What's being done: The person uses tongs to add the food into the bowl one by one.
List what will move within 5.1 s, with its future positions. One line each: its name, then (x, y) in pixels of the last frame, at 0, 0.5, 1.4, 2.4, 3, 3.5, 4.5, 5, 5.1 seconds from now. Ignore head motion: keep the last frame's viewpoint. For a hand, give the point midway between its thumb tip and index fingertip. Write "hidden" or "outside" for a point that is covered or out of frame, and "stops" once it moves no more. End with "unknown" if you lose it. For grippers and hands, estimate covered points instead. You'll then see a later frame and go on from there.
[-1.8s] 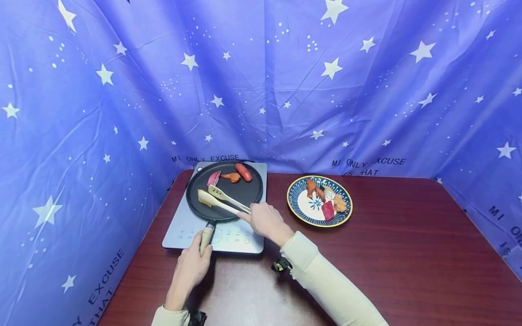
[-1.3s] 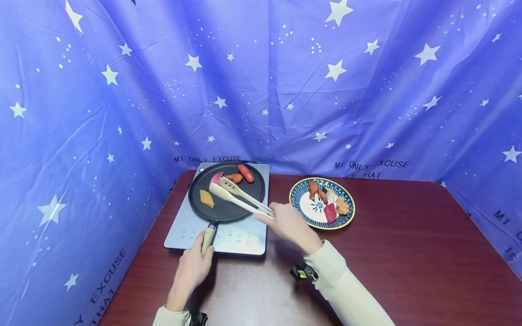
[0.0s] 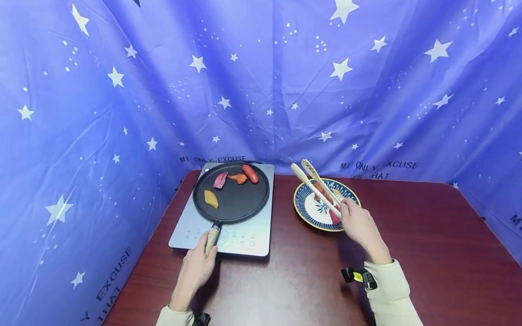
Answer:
cream-tipped kitchen tongs: (321, 188) (330, 194) (329, 200) (329, 206) (330, 207) (334, 209) (331, 205) (327, 200) (324, 199)
brown chicken drumstick: (317, 191) (317, 191) (317, 191) (313, 192) (313, 194) (313, 202) (308, 197) (304, 193) (302, 192)
right hand: (349, 205) (352, 210) (351, 216) (350, 224) (357, 227) (359, 229) (358, 229) (350, 225) (348, 224)

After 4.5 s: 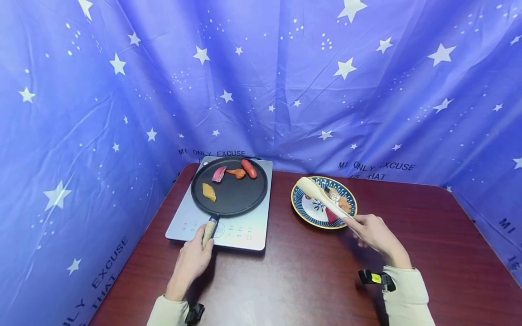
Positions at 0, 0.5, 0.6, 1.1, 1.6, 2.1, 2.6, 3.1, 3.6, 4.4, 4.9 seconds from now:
cream-tipped kitchen tongs: (329, 203) (326, 198) (323, 197) (305, 194) (283, 196) (271, 198) (268, 199) (265, 201) (263, 200) stops
brown chicken drumstick: (308, 195) (304, 190) (302, 189) (283, 185) (262, 189) (251, 195) (249, 196) (247, 197) stops
right hand: (354, 228) (347, 223) (345, 222) (328, 219) (308, 219) (297, 221) (292, 221) (289, 222) (287, 220) stops

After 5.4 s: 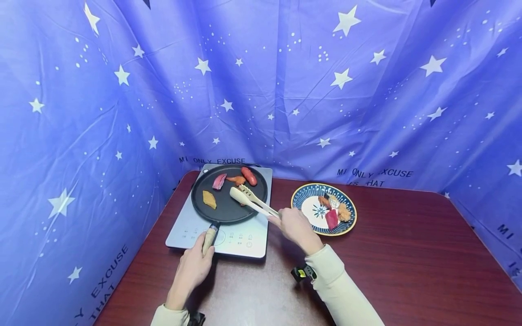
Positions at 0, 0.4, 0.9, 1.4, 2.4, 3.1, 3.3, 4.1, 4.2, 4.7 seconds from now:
cream-tipped kitchen tongs: (258, 203) (256, 203) (253, 202) (251, 199) (248, 195) (244, 192) (242, 191) (240, 189) (240, 189) (247, 188)
brown chicken drumstick: (242, 200) (240, 197) (238, 193) (237, 191) (233, 187) (229, 183) (228, 183) stops
right hand: (281, 222) (279, 221) (277, 220) (275, 217) (270, 212) (265, 206) (263, 206) (260, 203) (260, 202) (273, 204)

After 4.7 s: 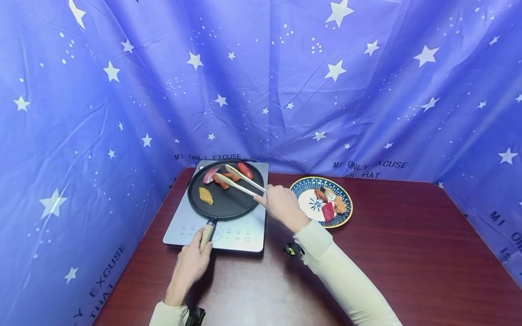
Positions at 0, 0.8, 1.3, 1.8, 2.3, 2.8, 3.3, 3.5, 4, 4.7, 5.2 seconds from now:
cream-tipped kitchen tongs: (243, 184) (290, 185) (319, 192) (333, 196) (337, 200) (334, 205) (335, 205) (335, 204) (336, 204) (333, 200) (332, 198)
brown chicken wing: (321, 195) (321, 195) (321, 195) (321, 195) (321, 195) (321, 195) (321, 195) (319, 194) (319, 194) (315, 188) (315, 186)
right hand: (269, 199) (315, 203) (340, 209) (356, 216) (361, 218) (359, 222) (358, 223) (358, 224) (359, 223) (358, 219) (356, 218)

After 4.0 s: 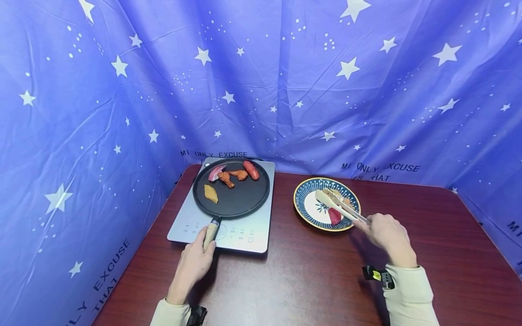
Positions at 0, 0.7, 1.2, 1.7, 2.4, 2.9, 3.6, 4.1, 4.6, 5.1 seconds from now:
cream-tipped kitchen tongs: (343, 207) (341, 203) (340, 201) (340, 200) (336, 198) (316, 196) (277, 203) (267, 207) (260, 207) (254, 208)
brown chicken wing: (327, 197) (323, 190) (323, 188) (321, 186) (317, 184) (296, 182) (259, 193) (249, 197) (243, 199) (238, 198)
right hand: (367, 228) (366, 224) (365, 223) (366, 223) (363, 223) (346, 220) (310, 226) (297, 229) (289, 228) (283, 227)

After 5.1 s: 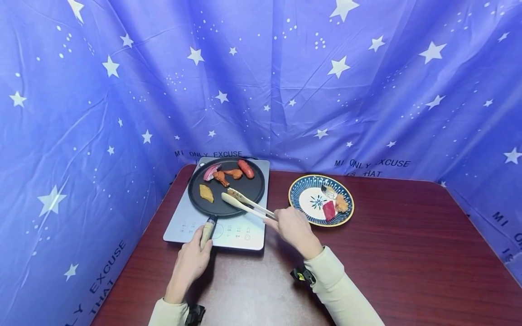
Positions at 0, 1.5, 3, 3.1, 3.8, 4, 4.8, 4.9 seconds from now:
cream-tipped kitchen tongs: (250, 206) (236, 199) (237, 194) (239, 194) (291, 196) (308, 198) (348, 219) (353, 220)
brown chicken wing: (233, 197) (222, 191) stops
right hand: (278, 224) (262, 215) (264, 211) (266, 212) (319, 219) (335, 221) (378, 244) (382, 245)

